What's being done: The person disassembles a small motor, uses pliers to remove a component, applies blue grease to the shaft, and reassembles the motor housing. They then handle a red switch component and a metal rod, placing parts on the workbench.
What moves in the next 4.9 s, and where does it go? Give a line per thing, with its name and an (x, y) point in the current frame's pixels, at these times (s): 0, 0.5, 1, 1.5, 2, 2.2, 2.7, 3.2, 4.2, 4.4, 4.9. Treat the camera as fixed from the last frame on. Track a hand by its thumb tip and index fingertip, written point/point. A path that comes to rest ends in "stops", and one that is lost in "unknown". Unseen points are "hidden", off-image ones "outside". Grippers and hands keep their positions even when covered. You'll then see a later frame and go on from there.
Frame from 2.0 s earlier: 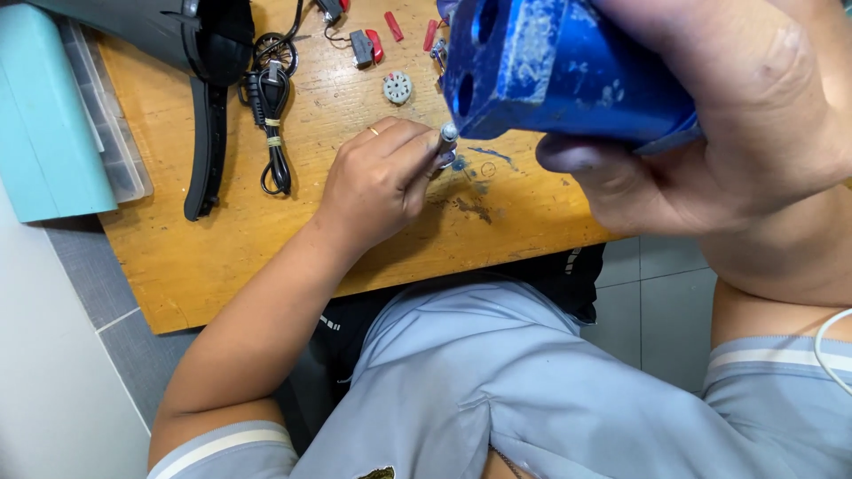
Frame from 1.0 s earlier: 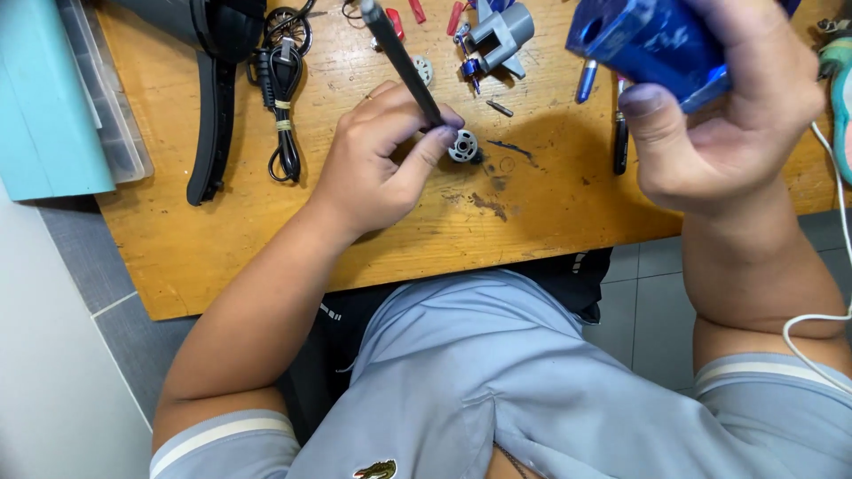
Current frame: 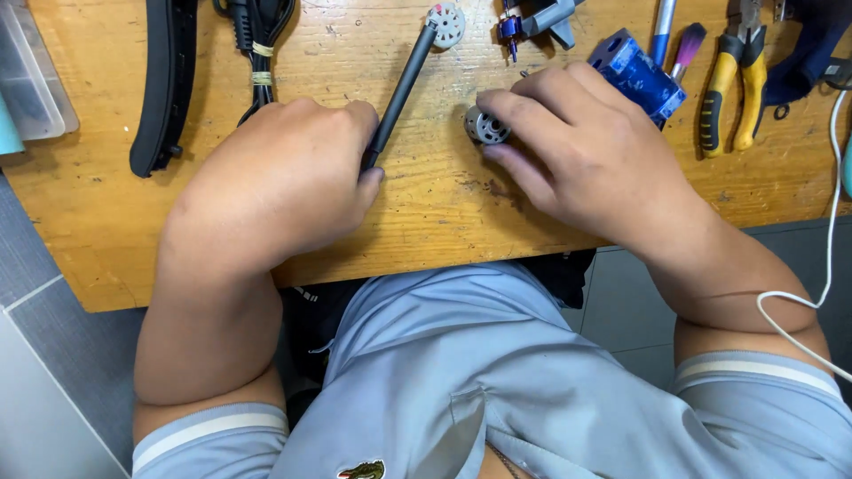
dark metal punch rod: (402, 93) (414, 127) hidden hidden hidden (469, 82) stops
gray cylindrical motor housing: (487, 125) (566, 93) (572, 74) (602, 61) (549, 71) (591, 83) (538, 146) (512, 143) (520, 150) (514, 154) (487, 161)
tiny metal bearing: hidden (487, 120) hidden hidden hidden hidden (502, 142) (475, 133) (478, 118) (473, 100) (484, 97)
left hand: (364, 174)/(342, 155) (358, 184)/(343, 161) (496, 142)/(489, 113) (489, 137)/(474, 118) (485, 139)/(470, 123) (510, 131)/(503, 121) (502, 166)/(467, 139) (470, 165)/outside (469, 142)/(438, 13) (465, 127)/(452, 36) (476, 122)/(470, 60)
right hand: (487, 148)/(494, 89) (593, 98)/(575, 45) (612, 80)/(583, 25) (659, 71)/(626, 14) (592, 78)/(570, 14) (635, 102)/(606, 30) (579, 149)/(546, 102) (534, 157)/(511, 93) (520, 155)/(533, 99) (516, 156)/(527, 103) (498, 147)/(509, 112)

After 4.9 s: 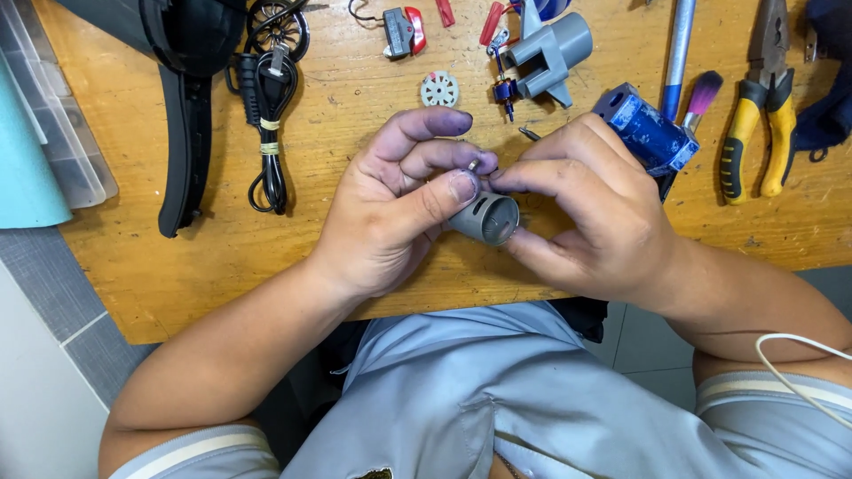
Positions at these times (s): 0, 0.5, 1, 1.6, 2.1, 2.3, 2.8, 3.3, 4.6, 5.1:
blue metal block: (646, 130) (646, 130) (646, 130) (646, 130) (646, 130) (646, 130) (646, 130) (646, 130) (639, 128) (667, 124)
dark metal punch rod: (459, 148) (459, 148) (459, 148) (459, 148) (459, 148) (459, 148) hidden hidden (450, 169) (449, 179)
gray cylindrical motor housing: (483, 217) (493, 252) (480, 225) (446, 212) (400, 164) (402, 164) (415, 160) (436, 170) (376, 110) (376, 110)
tiny metal bearing: (473, 165) (501, 204) (551, 212) (535, 196) hidden hidden hidden (500, 164) stops
left hand: (467, 187)/(462, 124) (492, 222)/(500, 149) (468, 180)/(490, 188) (428, 149)/(450, 147) (376, 110)/(428, 110) (369, 111)/(429, 94) (382, 184)/(434, 103) (418, 191)/(454, 110) (464, 197)/(411, 194) (441, 195)/(420, 183)
right hand: (492, 208)/(499, 177) (513, 209)/(498, 184) (557, 216)/(559, 195) (525, 199)/(579, 184) (494, 183)/(502, 183) (496, 177)/(499, 176) (490, 175)/(495, 162) (511, 186)/(531, 140) (623, 155)/(647, 75) (654, 148)/(699, 60)

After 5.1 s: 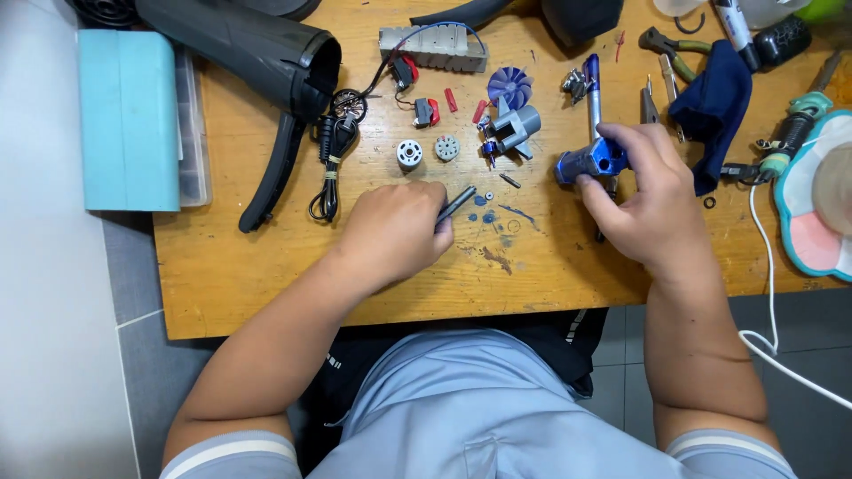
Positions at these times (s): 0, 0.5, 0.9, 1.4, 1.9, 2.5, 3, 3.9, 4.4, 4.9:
blue metal block: (590, 161) (588, 151) (604, 148) stops
dark metal punch rod: (453, 206) (494, 195) (529, 202) (575, 220) (562, 179) (561, 189) stops
red and black switch: (426, 112) (426, 112) (426, 112) (426, 112) (426, 112) (426, 112) (426, 112) (426, 112) (419, 111) (477, 151)
red and black switch: (403, 71) (403, 71) (403, 71) (403, 71) (403, 71) (403, 71) (403, 71) (403, 71) (403, 71) (447, 119)
left hand: (446, 217)/(431, 212) (470, 210)/(482, 200) (474, 219)/(483, 206) (472, 212)/(489, 182) (430, 152)/(434, 137) (446, 167)/(443, 144) (607, 381)/(595, 353) (595, 396)/(583, 365) (415, 208)/(396, 195) (426, 215)/(433, 198)
right hand: (586, 177)/(601, 126) (563, 198)/(591, 125) (573, 197)/(569, 186) (610, 261)/(603, 240) (556, 230)/(561, 224) (565, 204)/(572, 197) (598, 70)/(602, 64) (471, 130)/(467, 120) (421, 123)/(417, 96) (472, 168)/(483, 120)

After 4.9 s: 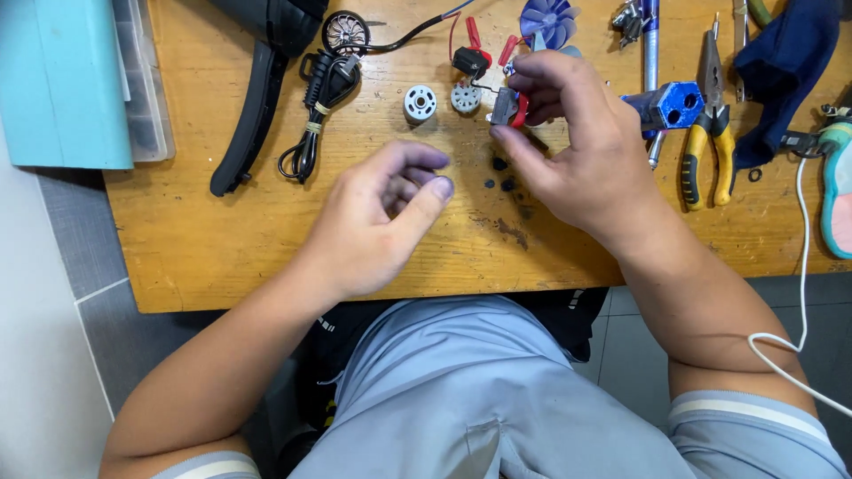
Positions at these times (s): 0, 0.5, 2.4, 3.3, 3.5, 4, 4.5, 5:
blue metal block: (662, 108) (662, 108) (662, 108) hidden hidden hidden (698, 85) (756, 81)
red and black switch: (509, 108) (507, 128) (471, 136) (480, 139) (483, 139) (482, 137) (474, 143) (471, 154)
gray plastic finned motor mount: (548, 72) (548, 72) (548, 72) (548, 72) (542, 62) (569, 78) stops
left hand: (439, 185)/(448, 162) (492, 129)/(507, 133) (458, 137)/(475, 138) (469, 138)/(484, 145) (471, 138)/(486, 144) (471, 133)/(485, 143) (465, 142)/(477, 147) (462, 149)/(473, 157)
right hand: (498, 128)/(521, 67) (498, 144)/(523, 96) unknown

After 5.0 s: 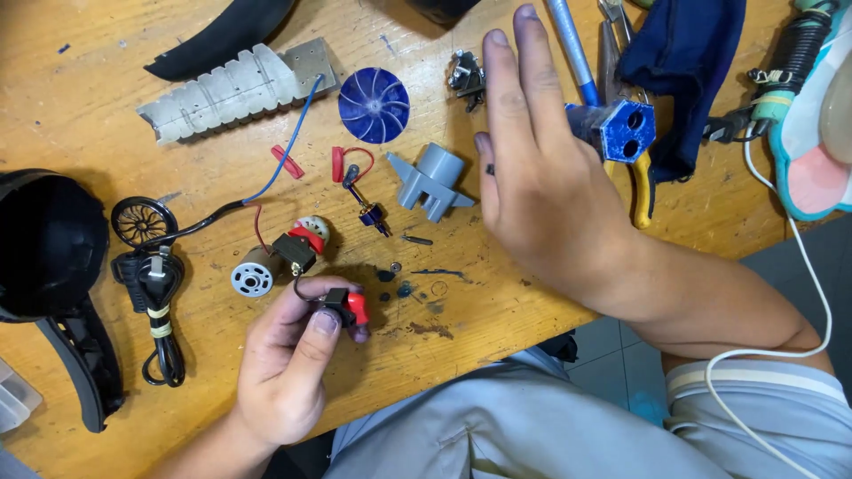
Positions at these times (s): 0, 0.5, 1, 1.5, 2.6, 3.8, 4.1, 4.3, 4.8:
dark metal punch rod: hidden (512, 152) (550, 187) (562, 153) hidden (590, 78) (596, 115) (601, 142) (615, 222)
red and black switch: (345, 307) (345, 305) (348, 304) (347, 302) (342, 301) (322, 290) (313, 295) (315, 293) (323, 300)
clump of screws on a magnet: (466, 77) (463, 109) (473, 138) (467, 104) (460, 108) (466, 122) (463, 132) (464, 128) (453, 157)
left hand: (329, 317)/(354, 297) (327, 316)/(357, 295) (330, 315)/(359, 295) (330, 314)/(357, 293) (323, 311)/(354, 291) (301, 294)/(336, 274) (294, 297)/(334, 283) (294, 296)/(334, 281) (302, 305)/(337, 285)
right hand: (490, 134)/(492, 41) (480, 128)/(476, 86) (503, 118)/(474, 111) (498, 129)/(478, 82) (477, 138)/(477, 101) (509, 94)/(509, 87) (495, 85)/(497, 85) (499, 80)/(504, 76) (617, 126)/(609, 124)

